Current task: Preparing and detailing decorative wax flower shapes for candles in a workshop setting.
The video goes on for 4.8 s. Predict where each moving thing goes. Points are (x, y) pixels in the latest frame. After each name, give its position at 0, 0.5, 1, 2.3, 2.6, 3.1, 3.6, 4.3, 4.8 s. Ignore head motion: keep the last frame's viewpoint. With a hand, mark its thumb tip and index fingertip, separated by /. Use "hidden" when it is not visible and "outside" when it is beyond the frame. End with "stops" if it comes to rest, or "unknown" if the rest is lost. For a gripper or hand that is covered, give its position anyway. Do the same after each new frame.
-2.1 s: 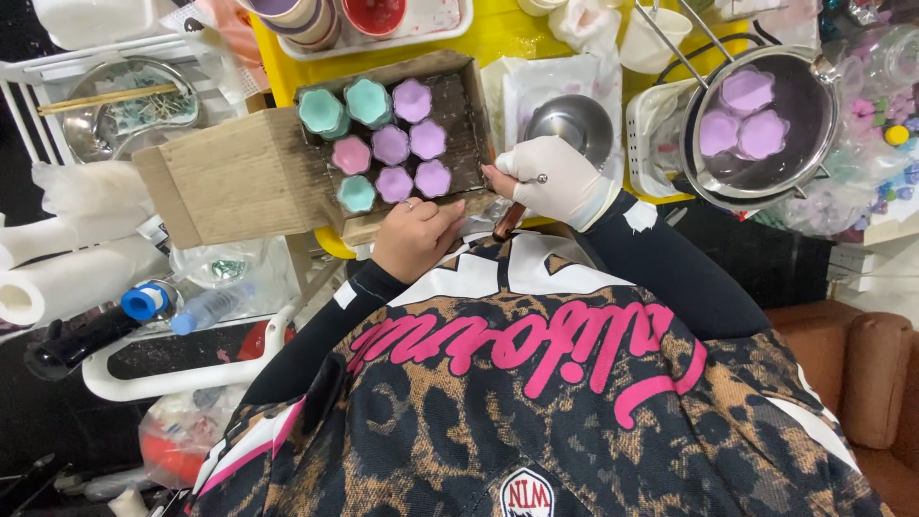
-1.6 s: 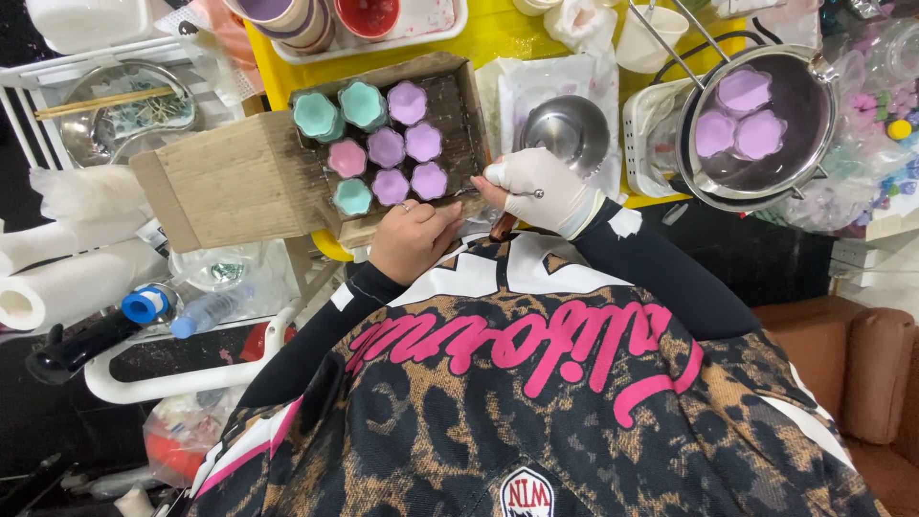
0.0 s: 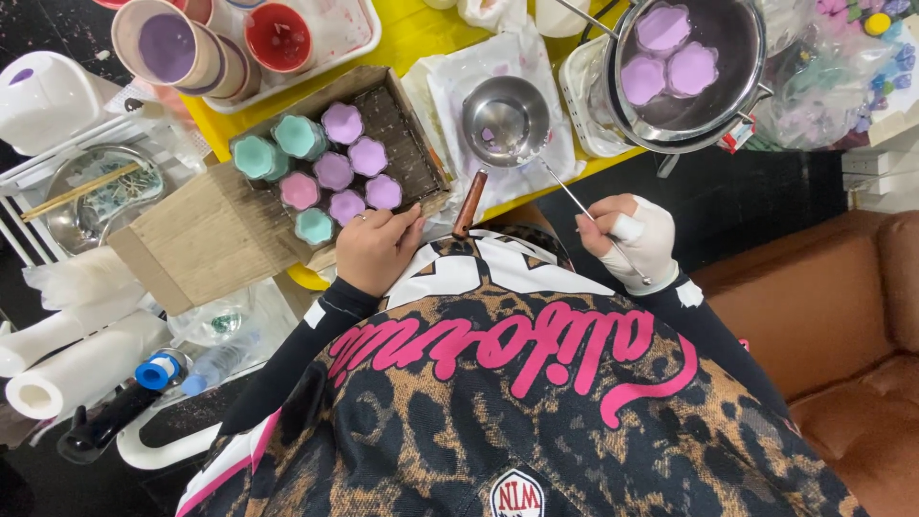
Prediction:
thin metal stirring spoon with ball end: (586, 213) (581, 201) (580, 211) (760, 92) (766, 93) (777, 84) (769, 82) (752, 77) (742, 81)
small steel ladle pot with wooden handle: (505, 121) (505, 121) (505, 121) (505, 121) (505, 121) (505, 121) (505, 121) (456, 124) (448, 70)
left hand: (422, 221)/(418, 211) (423, 220)/(420, 211) (420, 220)/(417, 210) (498, 169)/(483, 143) (585, 140)/(554, 86) (574, 116)/(540, 91) (589, 117)/(558, 81) (449, 200)/(426, 183) (405, 136)/(394, 125)
right hand: (574, 225)/(595, 238) (595, 202)/(588, 213) (591, 218)/(580, 223) (772, 113)/(752, 93) (786, 98)/(755, 89) (800, 94)/(770, 85) (796, 93)/(767, 82) (781, 85)/(753, 80) (759, 92)/(733, 83)

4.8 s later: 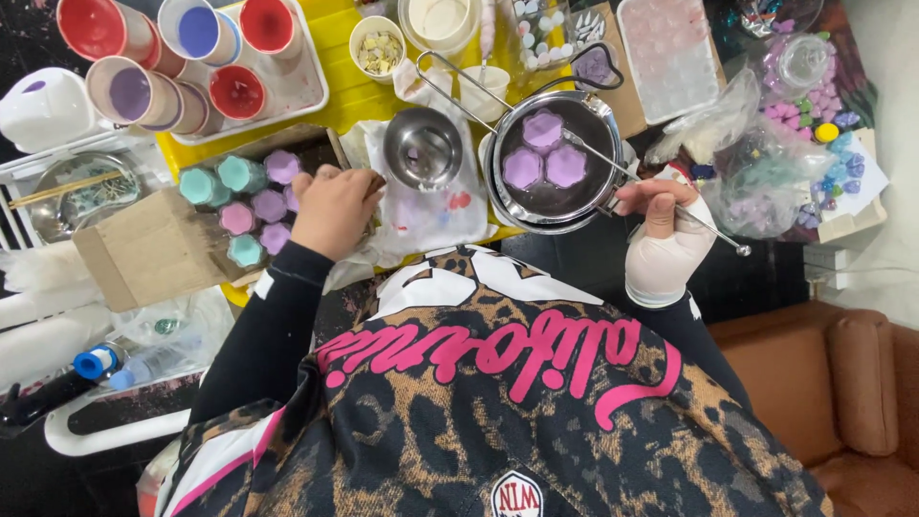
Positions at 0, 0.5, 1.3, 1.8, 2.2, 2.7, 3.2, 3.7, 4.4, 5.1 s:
thin metal stirring spoon with ball end: (653, 190) (652, 192) (642, 191) (644, 197) (658, 206) (646, 205) (644, 205) (639, 207) stops
small steel ladle pot with wooden handle: (422, 148) (428, 143) (417, 137) (397, 120) stops
purple flower-shaped wax candle: (541, 129) (541, 129) (541, 129) (541, 129) (541, 129) (522, 120) (521, 120) (521, 120) (533, 115) (538, 113)
left hand: (380, 196)/(371, 186) (376, 177)/(372, 160) (372, 158)/(359, 128) (499, 141)/(517, 112) (510, 105)/(518, 111) (511, 107)/(506, 114) (504, 109)/(500, 115) (506, 106)/(502, 109) (521, 98)/(513, 100) (524, 97)/(516, 98)
right hand: (664, 200)/(648, 189) (663, 201)/(649, 190) (653, 200)/(638, 188) (663, 211)/(639, 196) (680, 222)/(659, 207) (671, 222)/(649, 209) (664, 220)/(644, 209) (662, 221)/(640, 210) (661, 216)/(631, 201) (664, 212)/(631, 199)

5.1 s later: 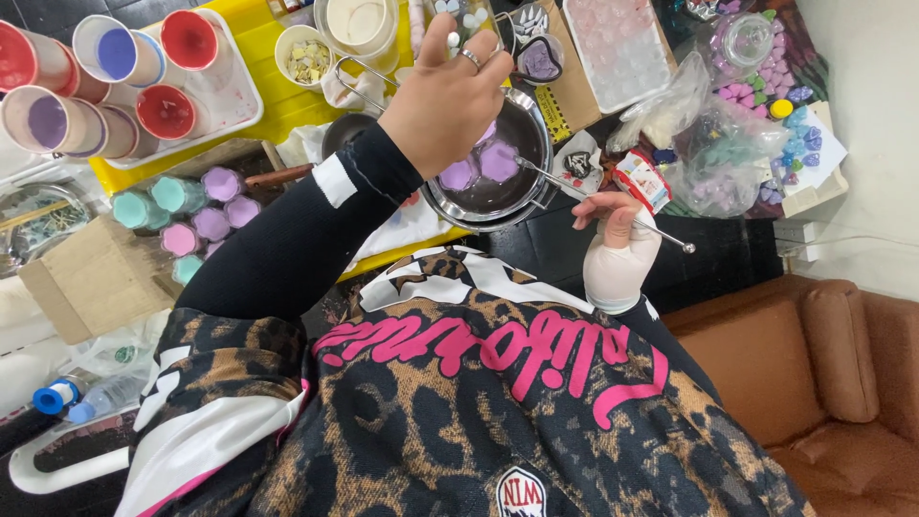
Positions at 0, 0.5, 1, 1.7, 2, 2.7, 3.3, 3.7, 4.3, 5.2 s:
thin metal stirring spoon with ball end: (600, 203) (601, 210) (464, 227) (405, 221) (404, 216) (382, 215) (378, 221) (391, 212) (383, 208) (371, 202)
purple flower-shaped wax candle: (485, 131) (402, 198) (364, 215) (366, 216) stops
left hand: (479, 102)/(471, 103) (397, 226)/(397, 180) (384, 226)/(368, 197) (396, 233)/(375, 196) (393, 231)/(377, 196) (393, 230)/(374, 200) (392, 235)/(378, 202) (391, 229)/(374, 204) stops
right hand: (628, 214)/(596, 200) (641, 229)/(600, 212) (481, 239)/(465, 231) (388, 226)/(394, 223) (391, 224)/(387, 202) (395, 206)/(407, 223) (382, 210)/(402, 228) (411, 197)/(415, 222) (395, 219)/(412, 241) (384, 204)/(400, 227)

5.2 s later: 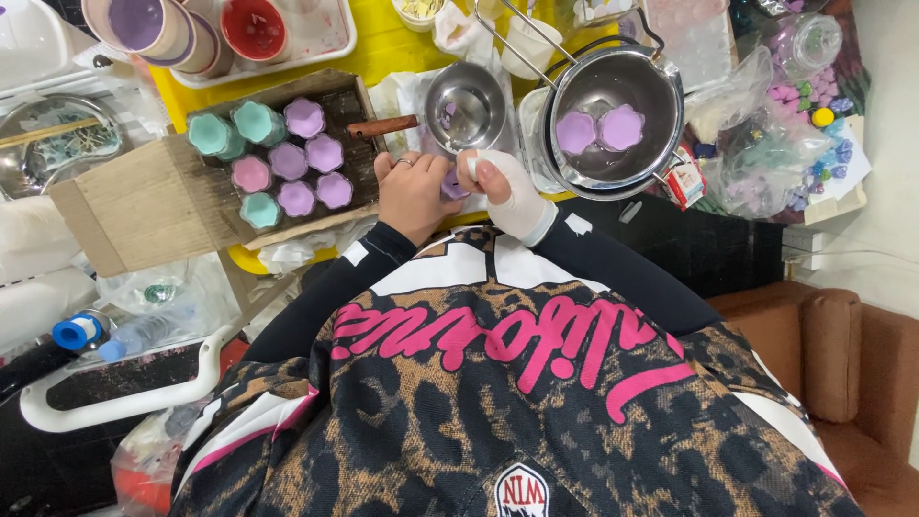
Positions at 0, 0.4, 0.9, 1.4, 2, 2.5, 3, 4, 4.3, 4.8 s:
thin metal stirring spoon with ball end: (461, 162) (464, 167) (468, 174) (472, 182) (475, 181) hidden hidden hidden hidden hidden
left hand: (457, 201)/(445, 174) (460, 191)/(447, 177) (459, 194)/(446, 179) (462, 203)/(445, 164) (456, 205)/(450, 165) (460, 200)/(446, 174) (464, 196)/(443, 177) (454, 206)/(449, 161) (431, 196)/(455, 182) (451, 207)/(443, 172)
right hand: (480, 165)/(480, 192) (458, 186)/(462, 208) (457, 216)/(460, 226) (515, 200)/(495, 214) (531, 188)/(507, 208) (487, 186)/(491, 209) (469, 178)/(477, 201) (480, 183)/(491, 208) (489, 179)/(496, 204) (490, 179)/(501, 202)

